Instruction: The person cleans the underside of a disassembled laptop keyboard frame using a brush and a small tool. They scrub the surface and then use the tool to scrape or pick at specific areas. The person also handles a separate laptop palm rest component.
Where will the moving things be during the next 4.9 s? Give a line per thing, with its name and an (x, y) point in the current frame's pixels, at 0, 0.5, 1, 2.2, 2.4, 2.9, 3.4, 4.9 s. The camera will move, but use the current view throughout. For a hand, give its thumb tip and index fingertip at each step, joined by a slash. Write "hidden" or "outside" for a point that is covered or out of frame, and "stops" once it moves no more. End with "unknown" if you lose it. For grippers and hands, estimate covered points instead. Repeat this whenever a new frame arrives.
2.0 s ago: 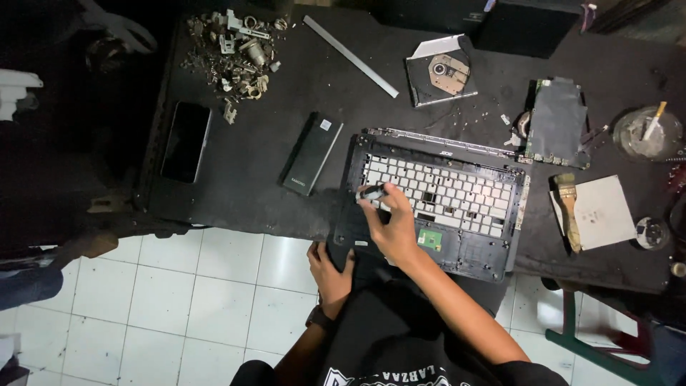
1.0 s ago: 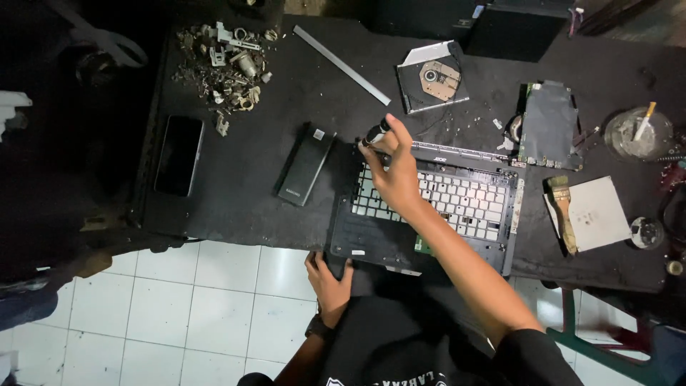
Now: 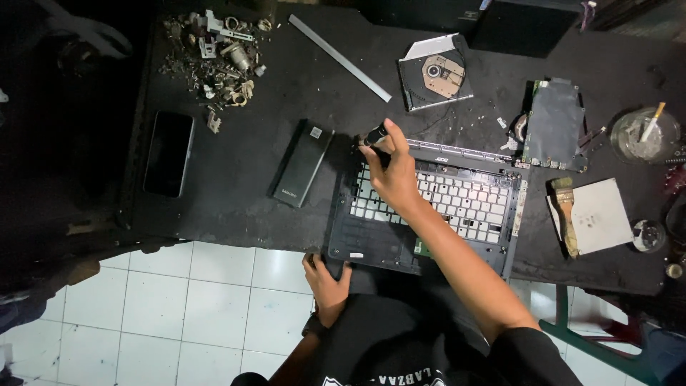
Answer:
black laptop palm rest frame: (423, 218) (423, 218) (423, 218) (423, 218) (423, 218) (428, 216) (422, 221) (432, 193)
black and white screwdriver: (374, 135) (369, 138) (495, 185) (554, 233) (540, 233) stops
wooden-handled paintbrush: (566, 214) (566, 214) (566, 214) (566, 214) (566, 214) (567, 219) (515, 248) (488, 255)
left hand: (346, 263)/(322, 255) (347, 262)/(322, 252) (347, 262)/(321, 252) (347, 270)/(354, 267) (367, 269)/(374, 268) (373, 269)/(368, 275) (400, 252)/(412, 239) (414, 228)/(423, 199)
right hand: (369, 150)/(391, 121) (364, 152)/(383, 126) (453, 192)/(530, 169) (545, 244)/(566, 223) (578, 239)/(604, 229) (591, 244)/(597, 250) (601, 247)/(570, 241) (522, 274)/(514, 272)

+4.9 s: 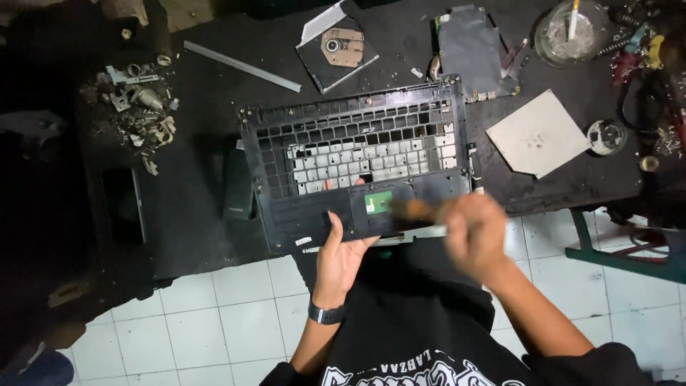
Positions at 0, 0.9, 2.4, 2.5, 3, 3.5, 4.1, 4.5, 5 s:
black laptop palm rest frame: (359, 167) (349, 170) (360, 174) (350, 174) (325, 173) (352, 152) (371, 146) (388, 139) (382, 143)
black and white screwdriver: (475, 172) (475, 172) (475, 172) (475, 172) (475, 172) (519, 178) (602, 189) (453, 235) (448, 228)
wooden-handled paintbrush: (423, 211) (422, 218) (411, 213) (415, 210) (524, 165) (508, 160) stops
left hand: (329, 210)/(337, 179) (343, 229)/(334, 192) (347, 230)/(341, 192) (340, 229)/(333, 191) (328, 225)/(321, 200) (293, 205)/(343, 176) (369, 221)/(357, 174) (382, 234)/(381, 209) (382, 230)/(385, 206)
right hand: (449, 222)/(449, 221) (407, 217)/(400, 207) (409, 221)/(409, 219) (415, 220)/(410, 211) (521, 145)/(526, 132) (475, 178)/(504, 182) (611, 191)/(590, 186) (451, 234)/(448, 226) (444, 226)/(441, 220)

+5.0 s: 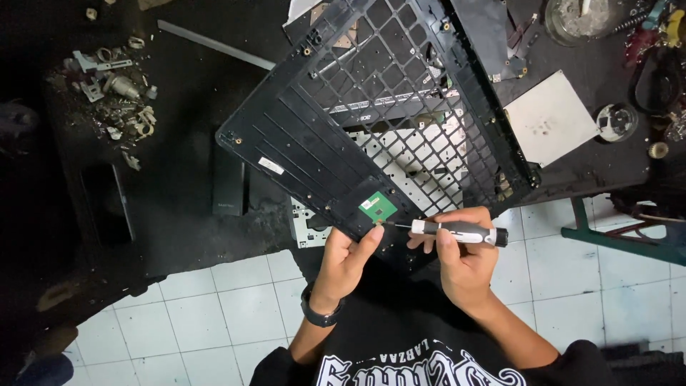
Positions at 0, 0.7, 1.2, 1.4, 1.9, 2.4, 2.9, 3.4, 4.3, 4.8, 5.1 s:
black laptop palm rest frame: (377, 137) (377, 137) (378, 135) (377, 135) (331, 148) (357, 178) (369, 176) (392, 172) stops
black and white screwdriver: (448, 231) (445, 228) (449, 227) (455, 226) (575, 173) (561, 125) (553, 119) (543, 107) (516, 124) stops
left hand: (377, 231)/(381, 205) (376, 228)/(381, 200) (378, 231)/(380, 203) (376, 231)/(376, 201) (325, 218)/(308, 189) (375, 232)/(360, 205) (380, 223)/(354, 195) (409, 238)/(423, 240) (529, 295)/(516, 314) (521, 297)/(518, 309) (525, 304)/(517, 315)
right hand: (443, 229)/(440, 220) (440, 226)/(437, 219) (446, 227)/(442, 219) (453, 225)/(449, 217) (586, 162)/(581, 167) (544, 122)/(581, 87) (535, 126)/(570, 86) (537, 119)/(564, 89) (292, 345)/(273, 340) (304, 360)/(274, 339) (290, 349)/(273, 339)

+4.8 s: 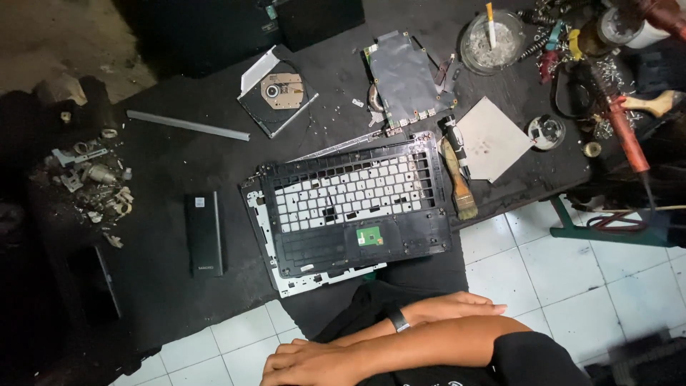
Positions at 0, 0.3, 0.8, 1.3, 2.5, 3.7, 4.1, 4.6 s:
left hand: (498, 308)/(501, 320) (501, 315)/(498, 327) (498, 313)/(486, 326) (498, 313)/(506, 321) (494, 318)/(478, 334) (499, 314)/(485, 329) (481, 306)/(473, 314) (293, 262)/(312, 255)
right hand: outside outside outside outside outside outside outside/(287, 381) (457, 232)/(457, 235)

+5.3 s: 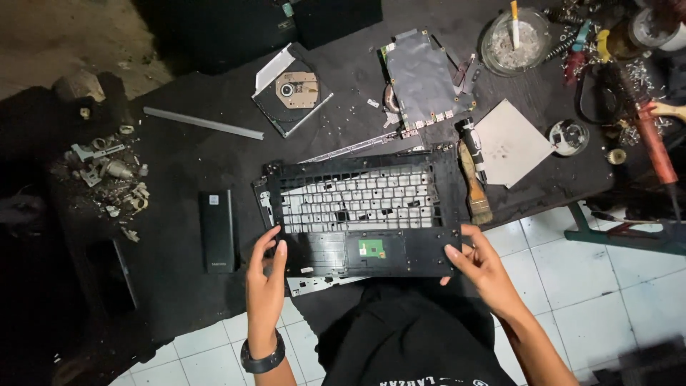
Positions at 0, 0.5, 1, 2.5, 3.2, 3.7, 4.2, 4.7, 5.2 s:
black laptop palm rest frame: (367, 214) (379, 200) (380, 202) (361, 177) (346, 179) (349, 180) (365, 188) (365, 186) (377, 188)
left hand: (281, 246)/(279, 230) (302, 257)/(269, 242) (293, 279)/(297, 239) (359, 241)/(350, 220) (393, 245)/(372, 210) (388, 253)/(365, 212) (380, 255)/(363, 217) (379, 253)/(359, 213) (375, 247)/(354, 207)
right hand: (450, 252)/(453, 236) (461, 245)/(476, 215) (462, 241)/(479, 212) (438, 220)/(454, 195) (423, 227)/(440, 198) (438, 223)/(445, 189) (470, 202)/(463, 184) (463, 203)/(462, 186) (481, 191)/(474, 174)

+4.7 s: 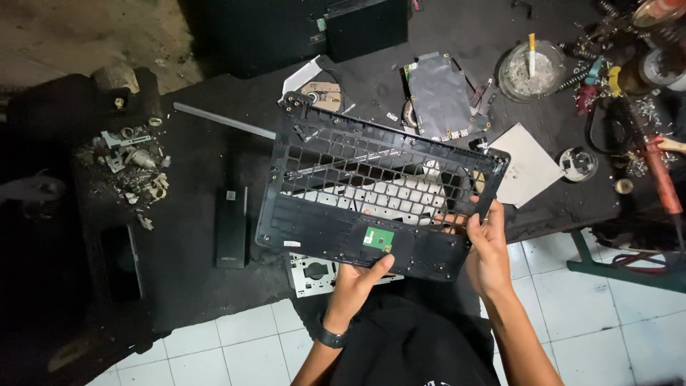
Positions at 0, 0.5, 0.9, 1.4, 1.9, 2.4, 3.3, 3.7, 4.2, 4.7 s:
black laptop palm rest frame: (378, 193) (388, 196) (391, 195) (388, 201) (205, 239) (382, 247) (419, 185) (416, 183) (408, 178) (401, 182)
left hand: (389, 257)/(371, 218) (383, 252)/(366, 212) (383, 260)/(369, 226) (337, 236)/(349, 217) (199, 320)/(192, 281) (399, 309)/(448, 304) (368, 253)/(361, 232) (385, 246)/(365, 216) (401, 240)/(372, 204) (386, 215)/(362, 191)
right hand: (472, 217)/(472, 200) (491, 206)/(485, 189) (494, 205)/(487, 188) (490, 208)/(483, 192) (495, 224)/(485, 209) (528, 290)/(438, 212) (536, 208)/(510, 182) (531, 204)/(505, 180) (521, 207)/(494, 185) (510, 206)/(463, 195)

